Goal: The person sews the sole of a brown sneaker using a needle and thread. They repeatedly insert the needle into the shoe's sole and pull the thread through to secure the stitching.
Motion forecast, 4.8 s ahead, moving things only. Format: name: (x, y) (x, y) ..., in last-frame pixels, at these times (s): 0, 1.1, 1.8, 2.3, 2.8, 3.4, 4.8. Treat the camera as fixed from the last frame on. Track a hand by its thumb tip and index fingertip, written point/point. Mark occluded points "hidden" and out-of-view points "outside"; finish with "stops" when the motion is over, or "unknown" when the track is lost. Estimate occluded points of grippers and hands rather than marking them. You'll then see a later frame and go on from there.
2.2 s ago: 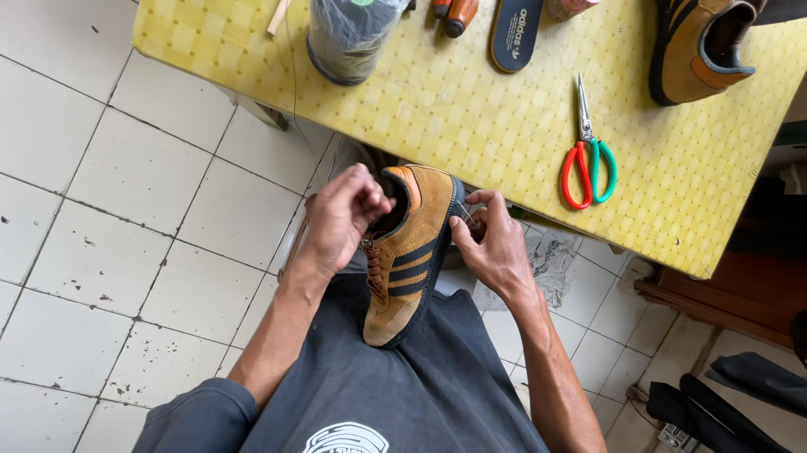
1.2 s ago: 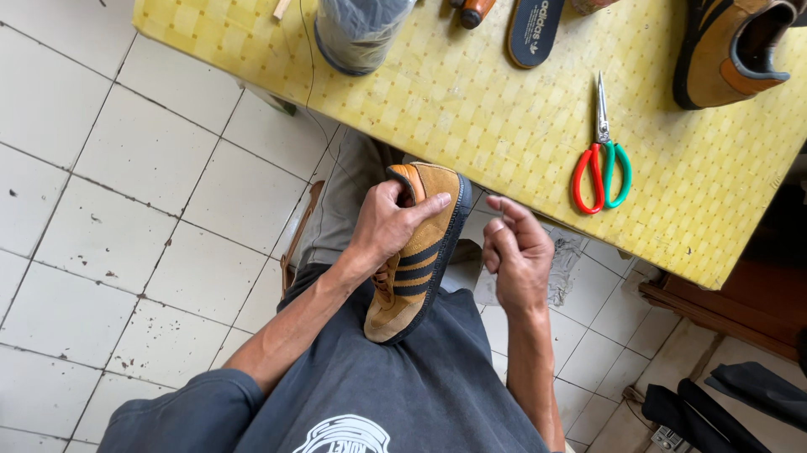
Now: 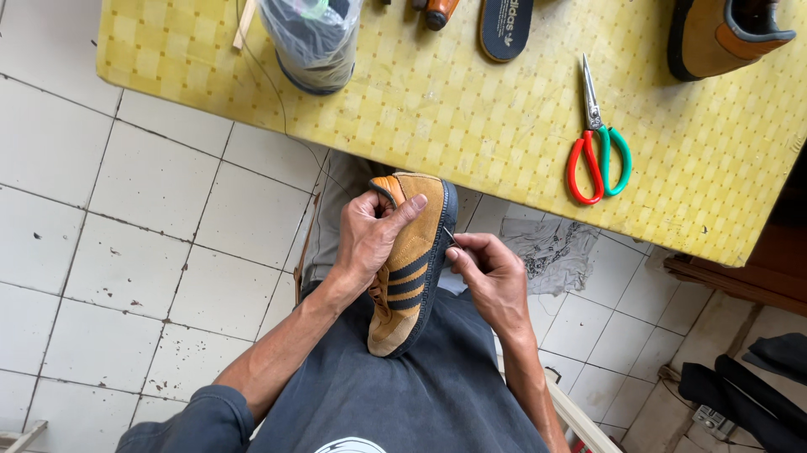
stitching awl needle: (455, 240) hidden (490, 251) (468, 240) (478, 243) (472, 243) (474, 237)
left hand: (425, 199)/(395, 224) (421, 199)/(385, 220) (394, 212)/(395, 216) (395, 220)/(386, 225) stops
right hand: (450, 251)/(455, 236) (655, 258)/(657, 260) (473, 233)/(469, 217) (449, 241)/(451, 240) (458, 251)/(459, 236) (452, 243)/(456, 242) (464, 239)/(466, 242)

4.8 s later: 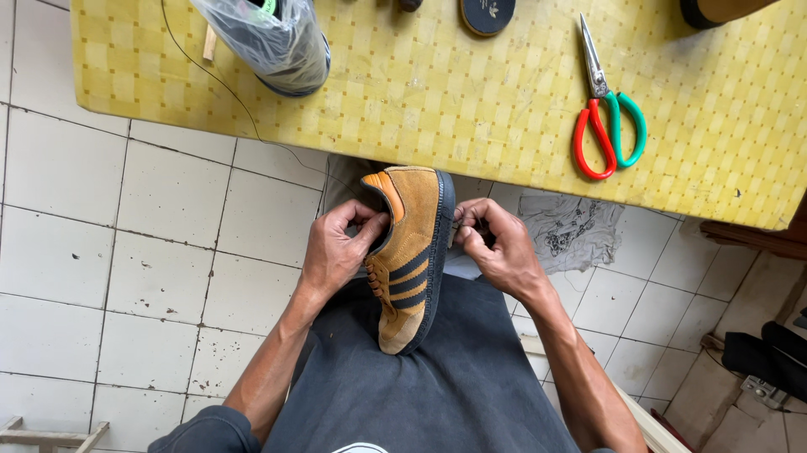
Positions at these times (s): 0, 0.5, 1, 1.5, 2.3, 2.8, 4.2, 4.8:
brown sneaker with black stripes: (411, 257) (406, 255) (406, 255) (407, 252) (401, 244) (400, 240) (405, 254) (412, 258)
stitching awl needle: (473, 226) (465, 229) (493, 194) (476, 190) (476, 190) (468, 195) (479, 195) (482, 196)
dark sewing thread: (258, 136) (271, 135) (248, 135) (251, 137) (251, 139) (291, 150) (260, 139) (260, 139)
left hand: (388, 217)/(381, 225) (347, 233)/(343, 241) (306, 187)/(316, 211) (392, 215)/(380, 216) (289, 172)/(301, 191) (363, 167)/(371, 172) (433, 208)/(413, 215) (443, 214)/(439, 201)
right hand: (463, 230)/(465, 232) (472, 227)/(461, 242) (473, 201)/(475, 198) (441, 188)/(446, 185) (437, 185)/(443, 182) (432, 185)/(443, 187) (442, 191)/(446, 188) (449, 186)/(452, 182)

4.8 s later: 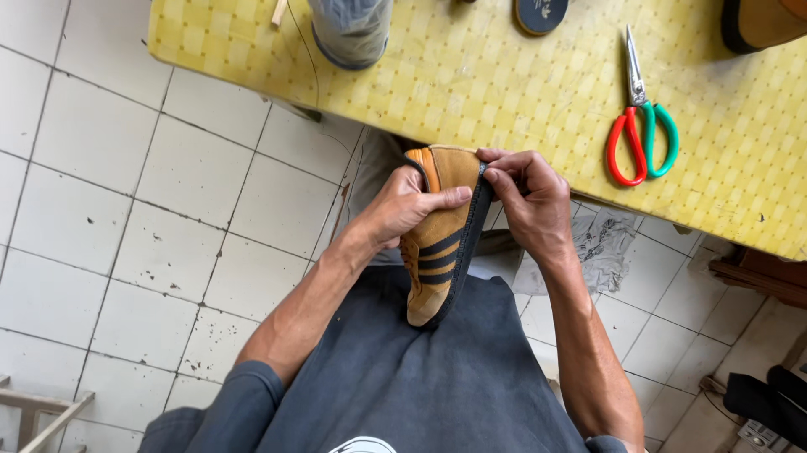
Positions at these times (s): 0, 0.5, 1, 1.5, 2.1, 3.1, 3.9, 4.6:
brown sneaker with black stripes: (443, 234) (439, 231) (438, 218) (438, 211) (444, 209) (451, 211) (447, 220) (428, 247)
stitching awl needle: (518, 181) (597, 266) (505, 202) (490, 196) (492, 190) (489, 190) (485, 188) (479, 233)
left hand: (479, 194)/(474, 184) (471, 196)/(467, 187) (463, 192)/(468, 190) (462, 189)/(467, 179) (469, 191)/(450, 204) (477, 206)/(416, 208) (472, 211)/(424, 208) (410, 238)/(431, 223)
right hand: (487, 168)/(491, 165) (580, 281)/(589, 262) (506, 221)/(496, 189) (505, 213)/(489, 192) (507, 206)/(499, 196) (502, 196)/(503, 202) (489, 194)/(491, 197) (476, 236)/(479, 235)

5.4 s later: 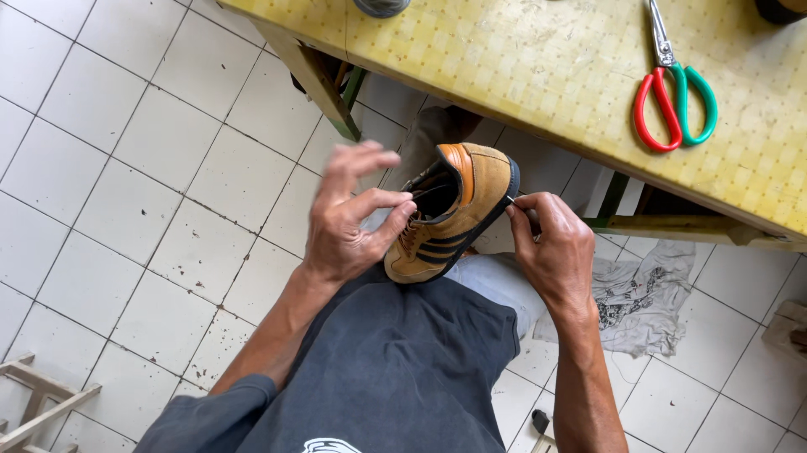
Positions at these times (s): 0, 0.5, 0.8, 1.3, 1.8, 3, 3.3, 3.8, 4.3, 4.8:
brown sneaker with black stripes: (451, 214) (442, 200) (434, 190) (437, 190) (441, 166) stops
stitching awl needle: (517, 205) (504, 191) (497, 174) (492, 164) (504, 138) (502, 146) (501, 146) (497, 145) (513, 156) (508, 155)
dark sewing thread: (347, 63) (372, 57) (359, 51) (347, 53) hidden (336, 43) (334, 41) (334, 42) (330, 41) (328, 40)
left hand: (412, 204)/(409, 201) (380, 141)/(386, 148) (377, 134)/(388, 135) (443, 157)/(449, 165) (443, 139)/(440, 147) (449, 147)/(440, 154) (447, 145)/(436, 152) (444, 145)/(425, 148) (439, 147)/(419, 146) (434, 145)/(441, 145)
right hand: (512, 204)/(517, 204) (498, 188)/(502, 189) (492, 175)/(496, 174) (489, 163)/(491, 163) (500, 139)/(502, 140) (495, 145)/(500, 145) (494, 145)/(500, 145) (495, 151)/(507, 150) (497, 153)/(508, 145) (492, 156)/(505, 133)

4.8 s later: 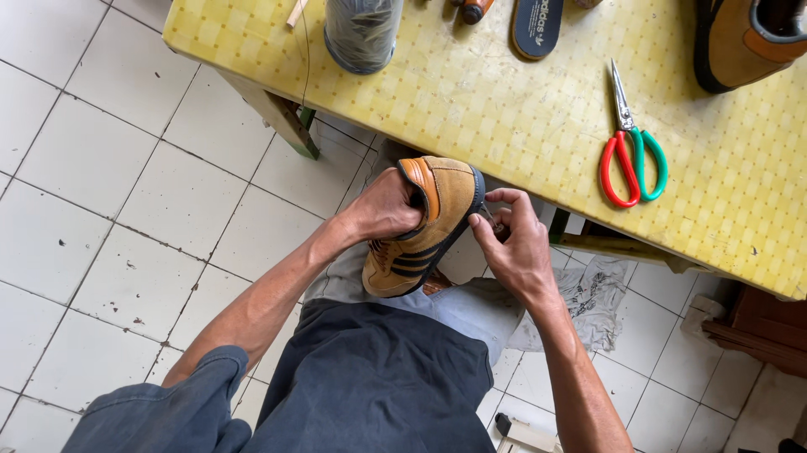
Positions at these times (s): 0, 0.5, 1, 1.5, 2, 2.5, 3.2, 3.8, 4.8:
brown sneaker with black stripes: (426, 226) (420, 225) (423, 222) (424, 221) (427, 223) (430, 224) (430, 221) (433, 224) (456, 334)
stitching awl needle: (492, 218) (491, 227) (488, 227) (513, 245) (504, 260) (486, 237) (492, 275) (507, 420) (599, 298)
dark sewing thread: (304, 101) (301, 95) (338, 111) (323, 107) (307, 102) (310, 103) (312, 104) (487, 230) (528, 310)
left hand: (419, 209)/(426, 208) (384, 194)/(381, 210) (445, 214)/(417, 223) (451, 216)/(422, 193) (460, 212)/(424, 183) (464, 212)/(426, 185) (459, 211)/(424, 190) (467, 217)/(413, 234) (489, 322)/(493, 312)
right hand: (476, 219)/(488, 195) (475, 219)/(481, 175) (470, 219)/(478, 177) (502, 233)/(492, 223) (495, 262)/(496, 249) (481, 245)/(486, 232) (507, 264)/(516, 256) (521, 380)/(526, 380) (539, 284)/(548, 284)

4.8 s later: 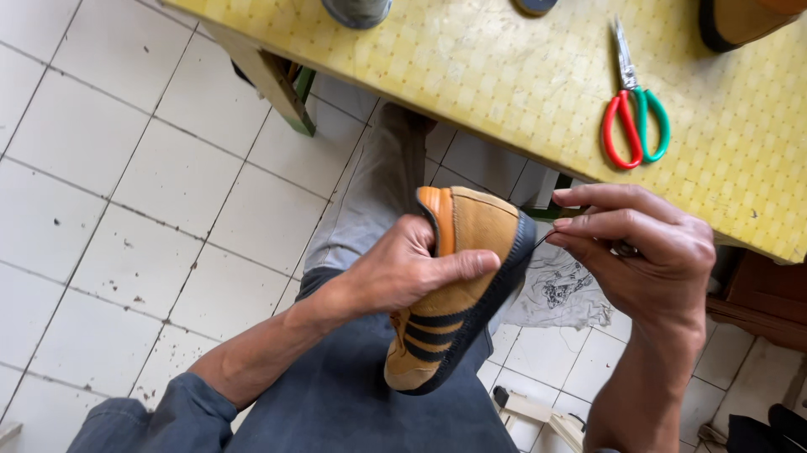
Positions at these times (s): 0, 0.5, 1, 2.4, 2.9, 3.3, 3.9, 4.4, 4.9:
brown sneaker with black stripes: (460, 283) (448, 302) (440, 303) (442, 277) (443, 241) (424, 176) (421, 165) (423, 155) (420, 158)
stitching awl needle: (605, 242) (537, 253) (539, 266) (550, 233) (568, 219) (548, 216) (491, 175) (485, 171) (484, 164)
dark sewing thread: (536, 239) (350, 120) (378, 175) (196, 103) (196, 103) (321, 61) stops
left hand: (493, 268)/(497, 262) (439, 260)/(420, 279) (349, 134)/(357, 173) (293, 205)/(298, 179) (479, 235)/(489, 217) (452, 165)/(434, 168) (450, 161)/(451, 143) (455, 154)/(453, 142) (453, 161)/(450, 141)
right hand: (544, 232)/(553, 231) (498, 240)/(502, 239) (506, 244)/(507, 240) (505, 227)/(509, 225) (515, 203)/(526, 208) (536, 209)/(541, 207) (486, 193)/(477, 158) (486, 187)/(476, 160) (487, 184)/(477, 162)

